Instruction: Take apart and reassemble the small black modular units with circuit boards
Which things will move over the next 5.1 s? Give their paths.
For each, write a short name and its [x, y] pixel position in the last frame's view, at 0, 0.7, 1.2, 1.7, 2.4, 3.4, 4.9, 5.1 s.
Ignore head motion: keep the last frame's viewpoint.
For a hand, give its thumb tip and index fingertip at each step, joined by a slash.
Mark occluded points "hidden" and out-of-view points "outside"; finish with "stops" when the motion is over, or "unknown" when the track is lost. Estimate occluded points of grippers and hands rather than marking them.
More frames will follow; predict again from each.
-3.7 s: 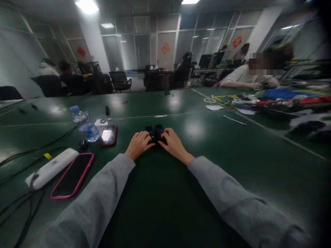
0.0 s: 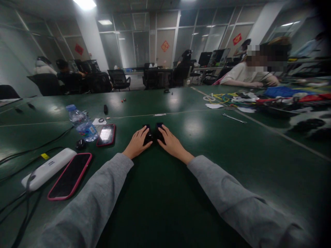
black modular unit: [147, 134] [147, 134] [147, 134] [147, 134] [147, 134] [146, 128] [133, 132] [134, 131]
black modular unit: [160, 132] [160, 132] [160, 132] [160, 132] [160, 132] [166, 127] [156, 129] [156, 129]
left hand: [151, 142]/[150, 129] [149, 142]/[149, 129] [150, 143]/[150, 130] [149, 143]/[150, 130] [150, 142]/[150, 130] [154, 136]/[149, 123] [140, 140]/[141, 134] [139, 138]/[140, 133]
right hand: [159, 140]/[159, 128] [160, 140]/[159, 129] [159, 140]/[159, 128] [159, 140]/[159, 128] [159, 140]/[159, 128] [167, 134]/[170, 122] [150, 145]/[146, 137] [150, 145]/[146, 136]

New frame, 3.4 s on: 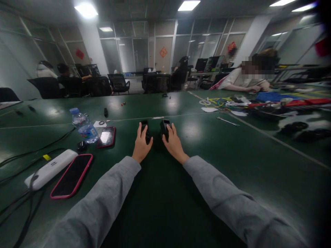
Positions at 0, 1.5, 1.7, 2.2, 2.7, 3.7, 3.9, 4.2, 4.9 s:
black modular unit: [145, 130] [133, 134] [134, 133] stops
black modular unit: [164, 129] [154, 131] [154, 131] [154, 133] stops
left hand: [152, 137]/[148, 125] [140, 141]/[140, 136] [138, 139]/[140, 134] [146, 144]/[150, 137] [134, 137]/[136, 132] [137, 139]/[141, 135] [138, 140]/[142, 135] [145, 144]/[151, 140] [144, 142]/[148, 138]
right hand: [165, 136]/[168, 125] [149, 146]/[145, 138] [148, 146]/[145, 138] [153, 140]/[152, 133] [150, 145]/[146, 138] [154, 142]/[153, 133] [154, 141]/[152, 133] [155, 141]/[152, 132] [165, 137]/[165, 130]

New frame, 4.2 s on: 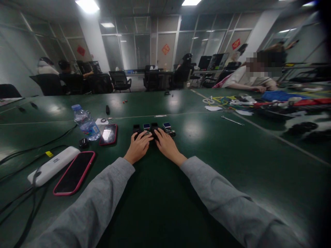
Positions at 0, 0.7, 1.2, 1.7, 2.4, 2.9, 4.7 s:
left hand: [148, 143]/[154, 138] [147, 141]/[151, 136] [138, 136]/[143, 131] [128, 139]/[129, 133] [132, 139]/[131, 134] stops
right hand: [157, 140]/[155, 131] [168, 135]/[168, 128] [166, 134]/[167, 129] [173, 131]/[170, 129] [165, 135]/[168, 128] [167, 135]/[171, 129] unknown

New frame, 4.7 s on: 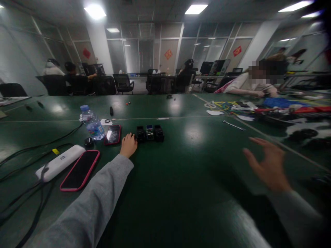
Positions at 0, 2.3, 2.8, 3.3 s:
black unit with dark screen: hidden hidden [209, 165] [154, 155]

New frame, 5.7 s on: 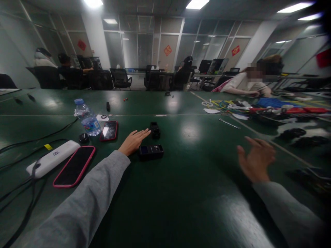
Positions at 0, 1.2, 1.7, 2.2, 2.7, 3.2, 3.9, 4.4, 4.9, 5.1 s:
black unit with dark screen: [151, 151] [148, 138] [149, 138] [148, 137] stops
black unit with dark screen: hidden hidden hidden hidden [164, 149] [160, 149] [170, 144] [175, 136] [173, 136] [172, 137]
left hand: [141, 139]/[150, 131] [147, 142]/[147, 132] [147, 141]/[147, 131] [147, 142]/[146, 131] [147, 141]/[147, 131] [147, 140]/[147, 130] [145, 139]/[145, 130] [144, 135]/[140, 126] [141, 132]/[139, 125] [141, 132]/[143, 129]

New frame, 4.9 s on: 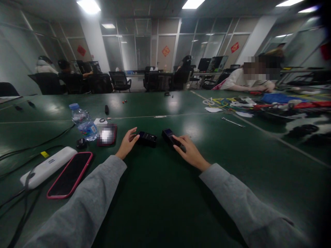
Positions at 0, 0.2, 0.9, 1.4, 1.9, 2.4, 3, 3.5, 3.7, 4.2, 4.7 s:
black unit with dark screen: [173, 139] [172, 139] [168, 139] [163, 140] [159, 139] [158, 139] [158, 138] stops
left hand: [138, 136]/[136, 128] [138, 136]/[141, 133] [145, 141]/[146, 133] [151, 155]/[150, 137] [151, 153]/[149, 136] [151, 151]/[148, 135] [152, 149]/[151, 145] [155, 149]/[152, 146] [156, 149]/[151, 146] stops
right hand: [176, 146]/[174, 136] [174, 148]/[172, 139] [172, 152]/[169, 139] [170, 154]/[167, 140] [162, 151]/[159, 139] [163, 151]/[159, 140] [164, 149]/[161, 143] [162, 151]/[159, 143] [163, 150]/[160, 144] stops

